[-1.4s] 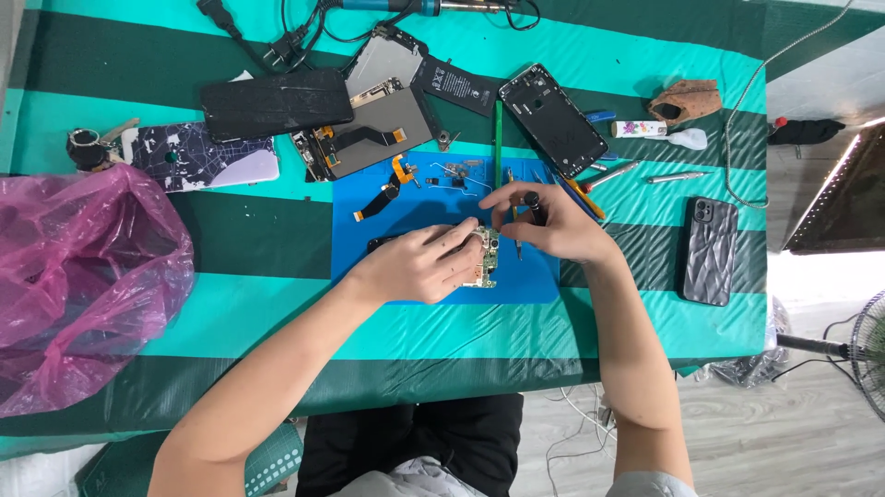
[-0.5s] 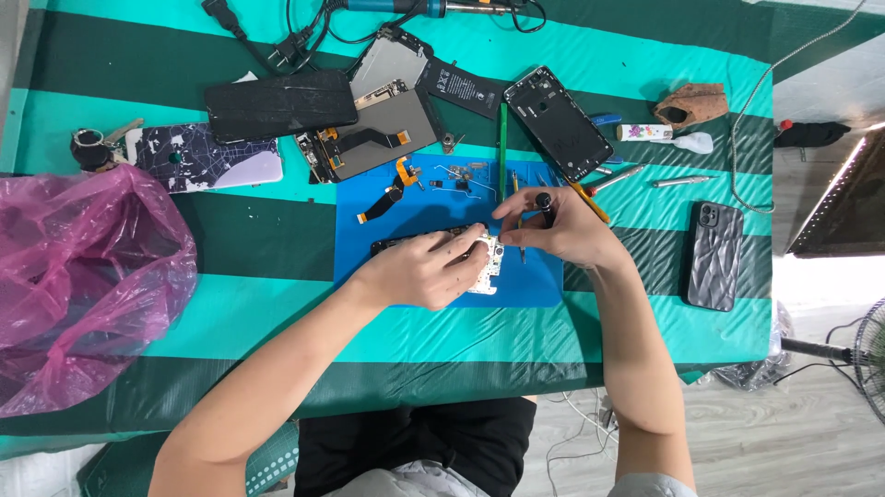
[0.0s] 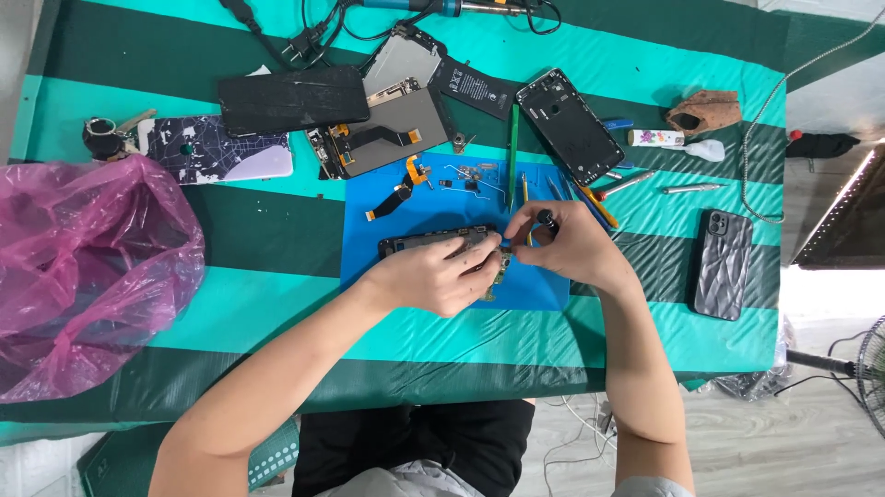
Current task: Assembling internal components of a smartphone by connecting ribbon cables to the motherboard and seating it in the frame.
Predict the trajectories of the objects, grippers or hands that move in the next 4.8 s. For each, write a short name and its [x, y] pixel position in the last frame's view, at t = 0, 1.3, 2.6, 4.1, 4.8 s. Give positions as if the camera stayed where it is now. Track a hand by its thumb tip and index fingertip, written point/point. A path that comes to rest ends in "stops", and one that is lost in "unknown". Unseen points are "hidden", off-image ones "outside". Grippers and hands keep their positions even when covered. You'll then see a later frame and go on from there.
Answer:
green phone motherboard: [492, 271] [482, 201] [475, 191] [472, 184] [488, 197]
black precision screwdriver: [543, 225] [537, 213] [540, 215] [571, 189] [542, 225]
left hand: [497, 279]/[488, 268] [473, 228]/[475, 175] [468, 213]/[467, 174] [469, 209]/[470, 179] [476, 219]/[482, 191]
right hand: [517, 252]/[505, 238] [494, 239]/[493, 222] [494, 234]/[490, 217] [550, 170]/[540, 164] [494, 227]/[514, 157]

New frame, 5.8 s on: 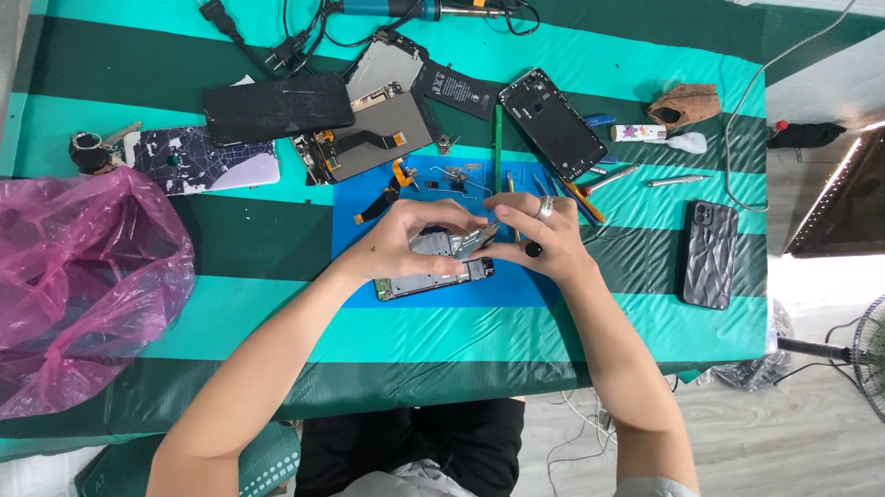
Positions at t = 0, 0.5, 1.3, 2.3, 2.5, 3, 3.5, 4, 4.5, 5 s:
green phone motherboard: [474, 240] [480, 247] [457, 192] [434, 200] [433, 201] [419, 183] [415, 172] stops
black precision screwdriver: [534, 248] [527, 251] [555, 205] [517, 221] [514, 220] [510, 213] [508, 212] [506, 211] [510, 211] [505, 220]
left hand: [466, 270]/[485, 227] [465, 289]/[485, 225] [446, 209]/[446, 171] [463, 238]/[456, 176] [463, 236]/[454, 173] [444, 221]/[437, 163] [438, 205]/[432, 156] [436, 199]/[430, 149] stops
right hand: [473, 253]/[490, 205] [470, 249]/[491, 206] [531, 187]/[538, 157] [501, 206]/[498, 214] [498, 210]/[496, 216] [498, 209]/[494, 208] [498, 208]/[493, 204] [494, 206]/[491, 200] [498, 201]/[495, 194] [489, 194]/[482, 192]

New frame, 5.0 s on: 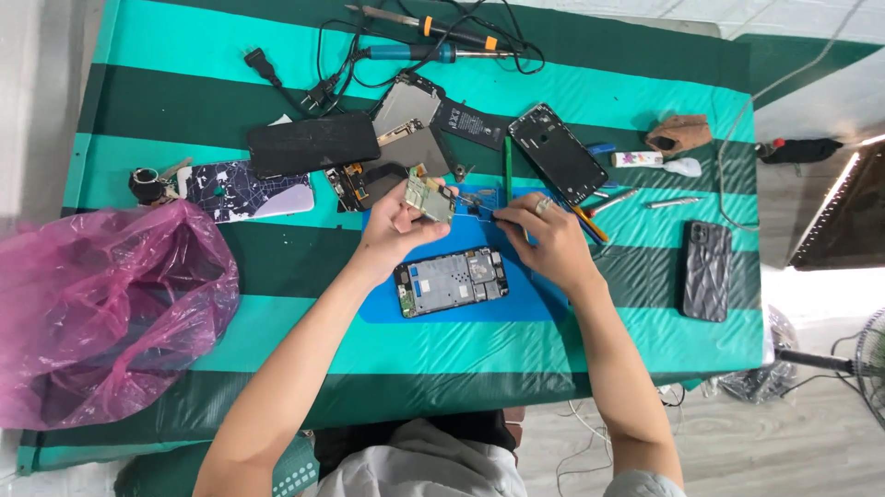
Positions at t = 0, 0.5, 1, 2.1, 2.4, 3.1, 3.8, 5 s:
green phone motherboard: [430, 199] [442, 212] [447, 221] [447, 230] [449, 236] [449, 234] [448, 228] [441, 219]
left hand: [452, 229]/[442, 180] [465, 245]/[453, 189] [465, 249]/[460, 203] [459, 234]/[466, 203] [460, 234]/[471, 208] [458, 233]/[470, 208] [457, 233]/[463, 198] [456, 224]/[454, 203]
right hand: [501, 219]/[494, 218] [505, 232]/[501, 226] [496, 222]/[493, 216] [474, 226]/[470, 218] [473, 233]/[474, 225] [474, 235]/[477, 233] [484, 232]/[497, 190] [475, 227]/[471, 217]

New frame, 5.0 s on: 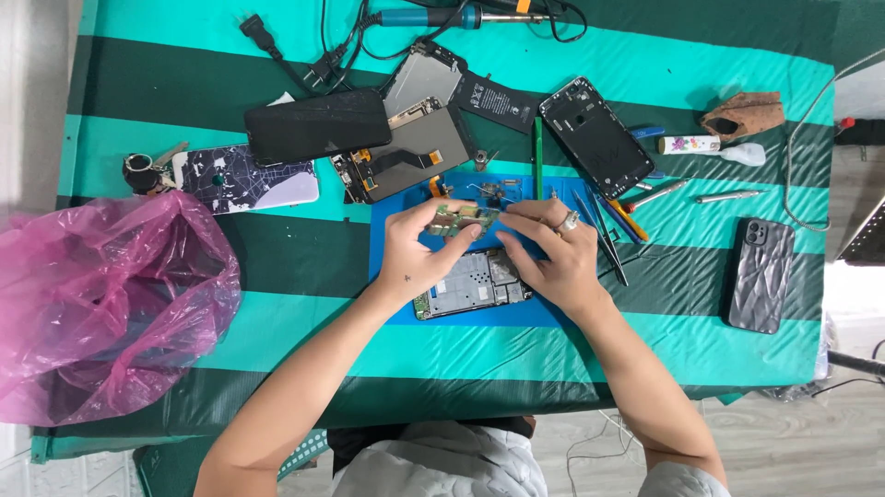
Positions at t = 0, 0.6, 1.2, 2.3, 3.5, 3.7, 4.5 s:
green phone motherboard: [462, 220] [475, 234] [453, 197] [485, 206] [526, 193] [543, 180] [489, 240]
left hand: [479, 225]/[477, 202] [479, 236]/[494, 225] [454, 213]/[453, 178] [474, 229]/[476, 178] [449, 217]/[467, 181] [433, 210]/[456, 185] [484, 248]/[496, 225]
right hand: [500, 230]/[496, 218] [497, 226]/[499, 224] [499, 225]/[504, 228] [499, 225]/[508, 190] [537, 210]/[553, 172] [555, 194]/[580, 157] [499, 250]/[504, 216]

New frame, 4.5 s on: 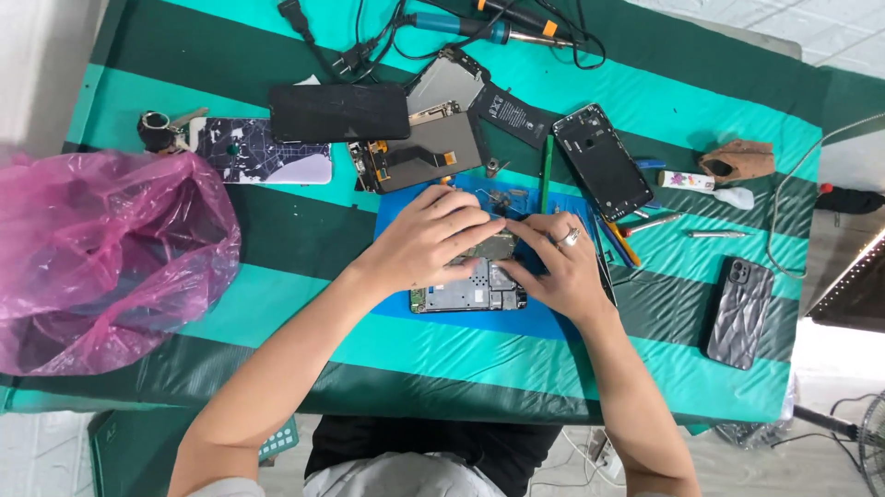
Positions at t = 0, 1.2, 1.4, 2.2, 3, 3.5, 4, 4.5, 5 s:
green phone motherboard: [487, 246] [435, 232] stops
phone frame with silver inner plate: [467, 286] [498, 256] [517, 214] [493, 315] [505, 315] stops
black precision screwdriver: hidden hidden hidden [536, 238] [606, 227] [614, 250] [613, 240] [564, 243] [552, 250]
left hand: [483, 250]/[499, 229] [395, 174]/[441, 180] [487, 258]/[479, 198] [495, 278]/[506, 257] [495, 272]/[498, 256] [497, 269]/[499, 260] [495, 264]/[507, 249] [495, 265]/[512, 259] [491, 265]/[513, 264]
right hand: [497, 255]/[507, 222] [511, 296]/[535, 229] [513, 255]/[560, 206] [534, 254]/[538, 231] [585, 226]/[596, 213] [598, 261]/[612, 262] [603, 248]/[574, 235] [561, 249]/[581, 224] [549, 253]/[560, 230]

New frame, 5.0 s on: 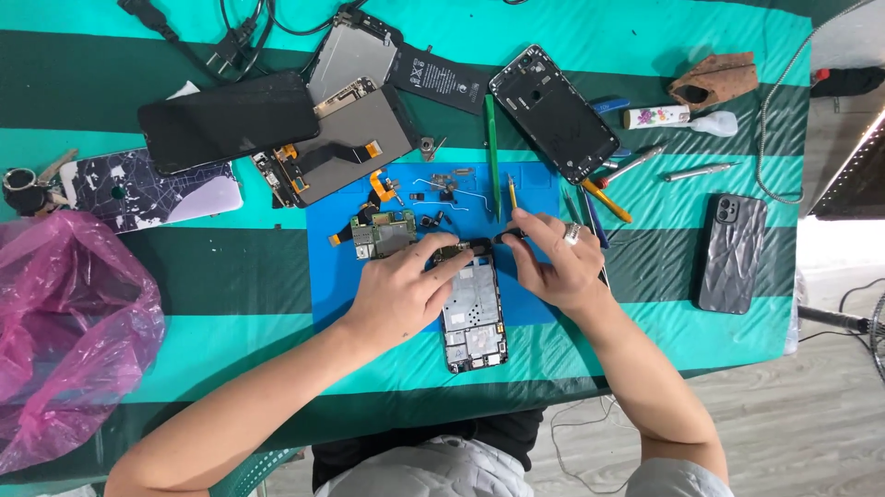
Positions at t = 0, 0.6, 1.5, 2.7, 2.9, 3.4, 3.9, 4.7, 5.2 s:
phone frame with silver inner plate: [472, 306] [472, 306] [462, 299] [469, 288] stops
black precision screwdriver: [509, 236] [511, 234] [509, 238] [508, 226] [510, 222] [531, 231] [557, 231] [540, 238] [519, 247]
left hand: [446, 264]/[470, 258] [445, 265]/[473, 258] [448, 249]/[467, 247] [454, 245]/[468, 238] [451, 246]/[468, 240] [451, 246]/[470, 237] [451, 246]/[468, 237] stops
right hand: [509, 236]/[515, 211] [513, 233]/[515, 210] [499, 241]/[493, 225] [505, 226]/[482, 202] [500, 232]/[480, 193] [514, 207]/[491, 185] [553, 219]/[536, 190] [523, 224]/[508, 203] [511, 233]/[480, 216]

